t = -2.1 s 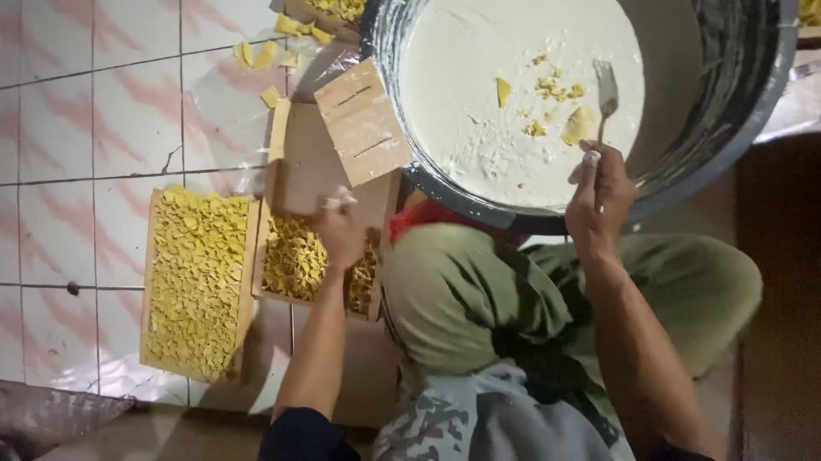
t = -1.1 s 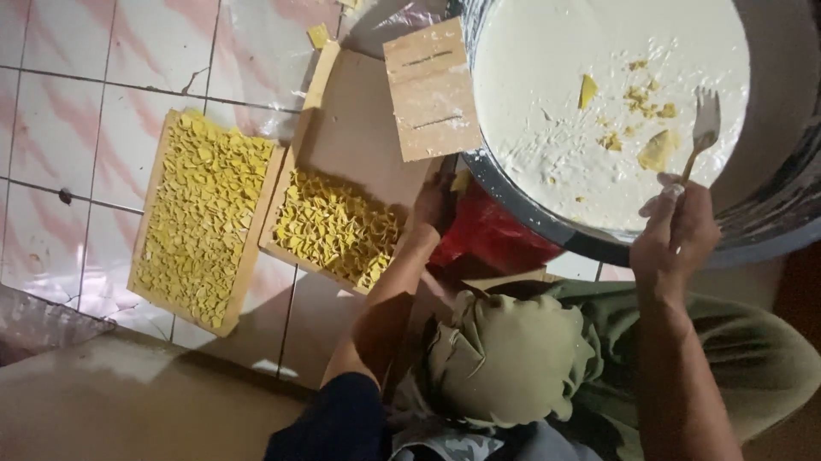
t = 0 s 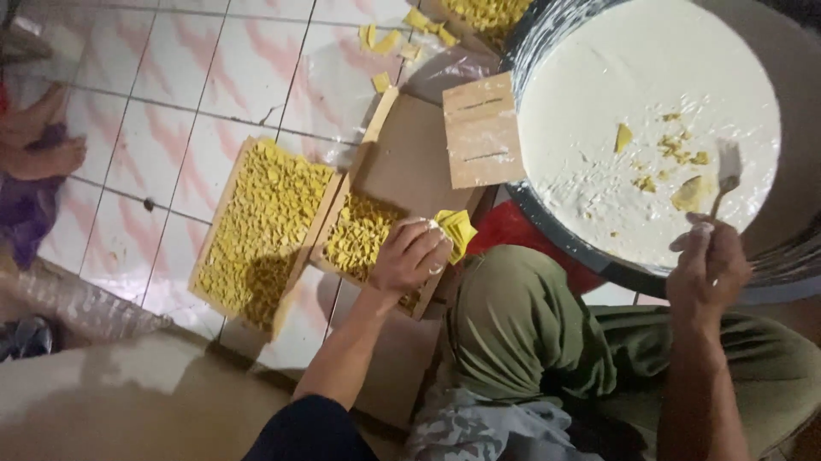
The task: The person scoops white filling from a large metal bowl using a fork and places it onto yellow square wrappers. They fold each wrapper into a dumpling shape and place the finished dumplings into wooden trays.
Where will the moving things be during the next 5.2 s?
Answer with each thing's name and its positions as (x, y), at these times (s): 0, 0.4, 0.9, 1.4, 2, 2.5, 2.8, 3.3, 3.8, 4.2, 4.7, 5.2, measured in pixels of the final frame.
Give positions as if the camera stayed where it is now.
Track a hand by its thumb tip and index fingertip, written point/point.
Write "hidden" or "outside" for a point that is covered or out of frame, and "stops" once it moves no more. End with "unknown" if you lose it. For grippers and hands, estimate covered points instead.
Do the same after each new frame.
metal fork: (722, 190) (573, 172) (548, 197) (650, 173) (714, 177) (633, 125) (656, 117) (624, 191) (603, 239) (625, 207) (646, 191) (718, 190)
stack of yellow wrappers: (454, 233) (515, 224) (510, 226) (482, 134) stops
yellow dumpling wrapper: hidden hidden hidden hidden hidden (555, 177) (582, 190) (524, 155) (527, 155) (553, 161) (619, 148) (641, 180)
left hand: (446, 237)/(448, 240) (513, 252)/(504, 246) (497, 222)/(492, 217) (475, 132)/(466, 107) (462, 120)/(467, 120) (551, 190)/(554, 168) (584, 185)/(580, 180) (500, 143)/(504, 146) (497, 136)/(508, 143) (536, 137)/(547, 150) (594, 128)/(602, 136) (622, 154)/(632, 161)
right hand: (709, 224)/(690, 217) (541, 208)/(524, 192) (523, 246)/(530, 218) (620, 205)/(618, 197) (678, 217)/(665, 215) (595, 192)/(605, 155) (603, 175)/(612, 174) (637, 261)/(646, 263) (628, 264)/(621, 269) (657, 244)/(641, 227) (658, 241)/(661, 215) (675, 209)/(703, 181)

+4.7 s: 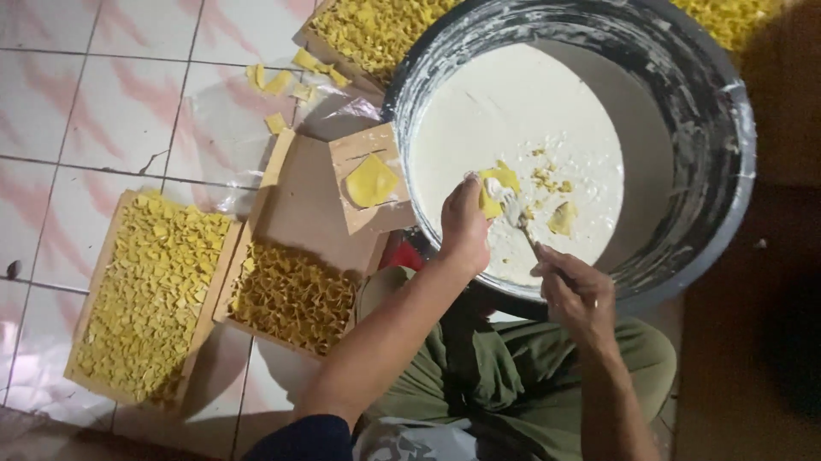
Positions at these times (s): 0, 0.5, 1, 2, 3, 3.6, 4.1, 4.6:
metal fork: (525, 228) (576, 227) (613, 203) (581, 202) (510, 191) (546, 223) (565, 240) (542, 224)
yellow dumpling wrapper: (498, 190) (519, 218) (539, 239) (531, 256) (493, 245) (253, 224) hidden hidden
left hand: (474, 175)/(484, 178) (500, 196)/(510, 201) (532, 267)/(526, 229) (520, 253)/(549, 233) (458, 255)/(499, 247) (251, 226)/(251, 232) (260, 243)/(265, 236) (343, 190)/(350, 177)
right hand: (541, 272)/(539, 249) (547, 245)/(564, 221) (564, 240)/(577, 218) (539, 256)/(570, 214) (500, 249)/(511, 218) (556, 263)/(560, 242) (555, 269)/(557, 259) (538, 259)/(544, 248)

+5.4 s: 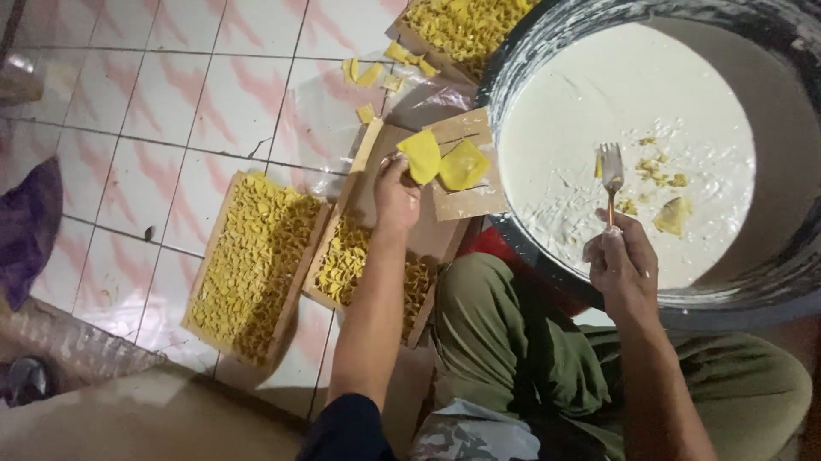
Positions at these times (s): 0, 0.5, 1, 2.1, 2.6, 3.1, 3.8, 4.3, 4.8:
metal fork: (612, 193) (618, 253) (587, 246) (702, 219) (745, 194) (733, 207) (682, 182) hidden hidden
yellow dumpling wrapper: (419, 156) (458, 173) (497, 174) (595, 172) (640, 232) (656, 228) (630, 217) (367, 186) hidden
left hand: (406, 158)/(403, 157) (452, 164)/(455, 159) (480, 154)/(482, 160) (569, 148)/(578, 159) (627, 213)/(634, 216) (634, 232)/(633, 223) (594, 238)/(643, 243) (366, 193)/(363, 184) (348, 225)/(351, 219)
right hand: (612, 230)/(600, 211) (646, 273)/(652, 279) (615, 285)/(604, 267) (661, 238)/(675, 218) (659, 231)/(676, 213) (671, 226)/(676, 219) (634, 231)/(667, 199) (643, 249)/(650, 223) (659, 254)/(647, 260)

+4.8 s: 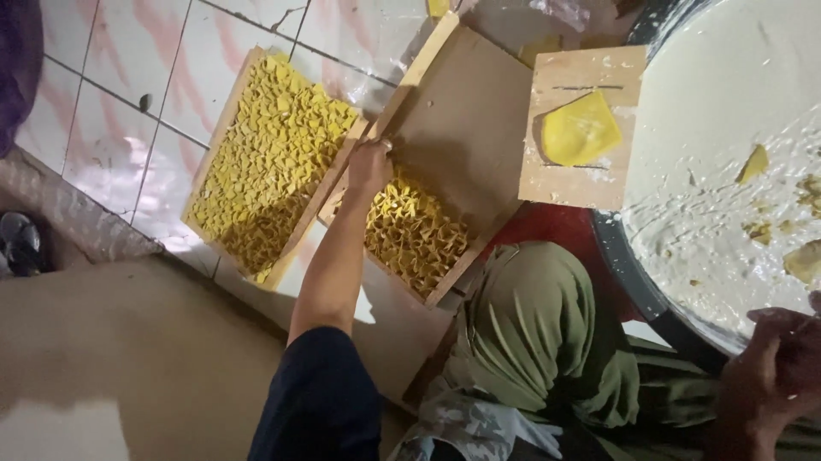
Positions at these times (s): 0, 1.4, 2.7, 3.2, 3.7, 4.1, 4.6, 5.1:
metal fork: hidden (786, 263) (762, 245) (686, 282) (726, 268) (787, 247) outside outside
yellow dumpling wrapper: hidden (571, 136) (560, 157) (621, 174) (655, 178) (754, 184) (820, 249) outside
left hand: (382, 157)/(388, 149) (552, 141)/(551, 133) (558, 144)/(549, 140) (606, 146)/(604, 148) (637, 155)/(626, 152) (713, 160)/(717, 162) (817, 208)/(800, 226) (798, 358)/(799, 293)
right hand: (778, 315)/(756, 317) (758, 292)/(751, 269) (762, 285)/(758, 261) (708, 308)/(683, 289) (750, 321)/(735, 288) (758, 308)/(796, 285) outside outside

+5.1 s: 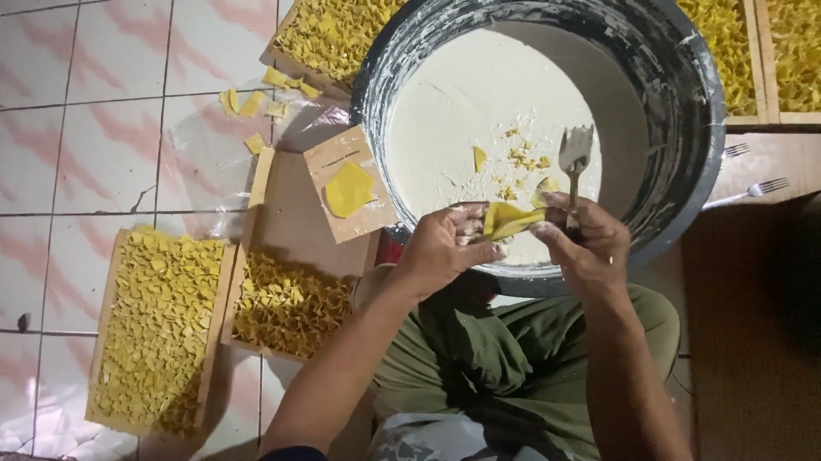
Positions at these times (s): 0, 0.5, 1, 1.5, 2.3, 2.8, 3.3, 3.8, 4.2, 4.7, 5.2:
metal fork: (573, 178) (557, 187) (497, 184) (513, 190) (534, 198) (526, 199) (516, 197) (506, 193) (466, 226) (465, 242) (478, 209)
yellow dumpling wrapper: (511, 220) (508, 230) (353, 232) (262, 232) hidden hidden hidden hidden hidden hidden hidden
yellow dumpling wrapper: hidden hidden hidden hidden hidden hidden hidden (309, 184) (370, 193) (374, 182) (455, 185)
left hand: (485, 250)/(477, 215) (499, 234)/(502, 232) (467, 251)/(489, 244) (263, 238)/(264, 232) (275, 232)/(270, 222) (361, 198)/(353, 186) (340, 189)/(346, 187) (273, 176)/(295, 175) (354, 176)/(357, 180) (349, 169)/(356, 173) (423, 177)/(432, 178)
right hand: (534, 222)/(545, 197) (521, 229)/(539, 199) (482, 246)/(501, 197) (508, 231)/(523, 205) (508, 235)/(523, 211) (500, 238)/(516, 213) (497, 239)/(509, 214) (514, 228)/(505, 209) (493, 245)/(473, 237) (485, 245)/(475, 242) (483, 239)/(486, 214)

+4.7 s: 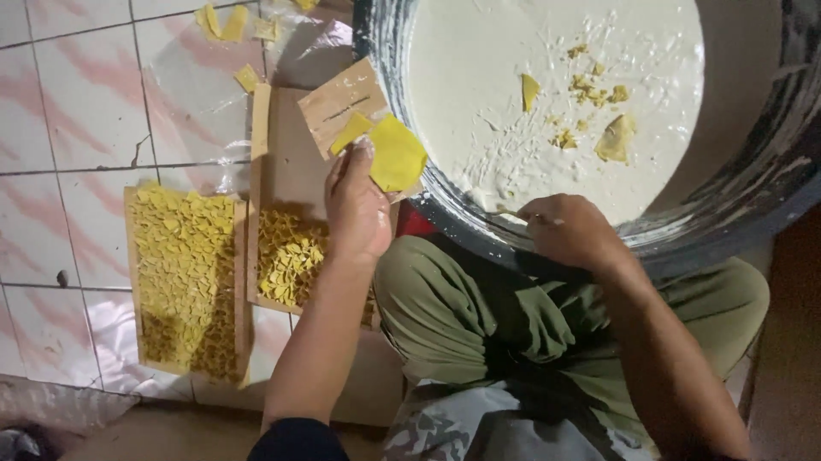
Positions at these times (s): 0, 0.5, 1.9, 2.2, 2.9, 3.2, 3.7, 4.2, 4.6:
metal fork: (508, 213) (533, 186) (654, 191) (675, 179) (634, 152) (637, 143) (623, 165) (627, 175) (611, 179)
yellow dumpling wrapper: (395, 154) (500, 150) (583, 223) (584, 227) (594, 223) (540, 222) (228, 218) hidden hidden
left hand: (362, 140)/(371, 142) (459, 143)/(470, 140) (567, 231)/(560, 214) (572, 229)/(574, 222) (560, 236)/(597, 240) (524, 218)/(525, 208) (220, 226)/(214, 209) (300, 226)/(303, 224) (308, 237)/(306, 240)
right hand: (533, 218)/(520, 211) (536, 225)/(543, 194) (605, 229)/(610, 217) (602, 227)/(641, 181) (577, 233)/(631, 168) (601, 221)/(647, 164) (597, 203)/(617, 179) (611, 212)/(613, 218) (602, 218)/(607, 200)

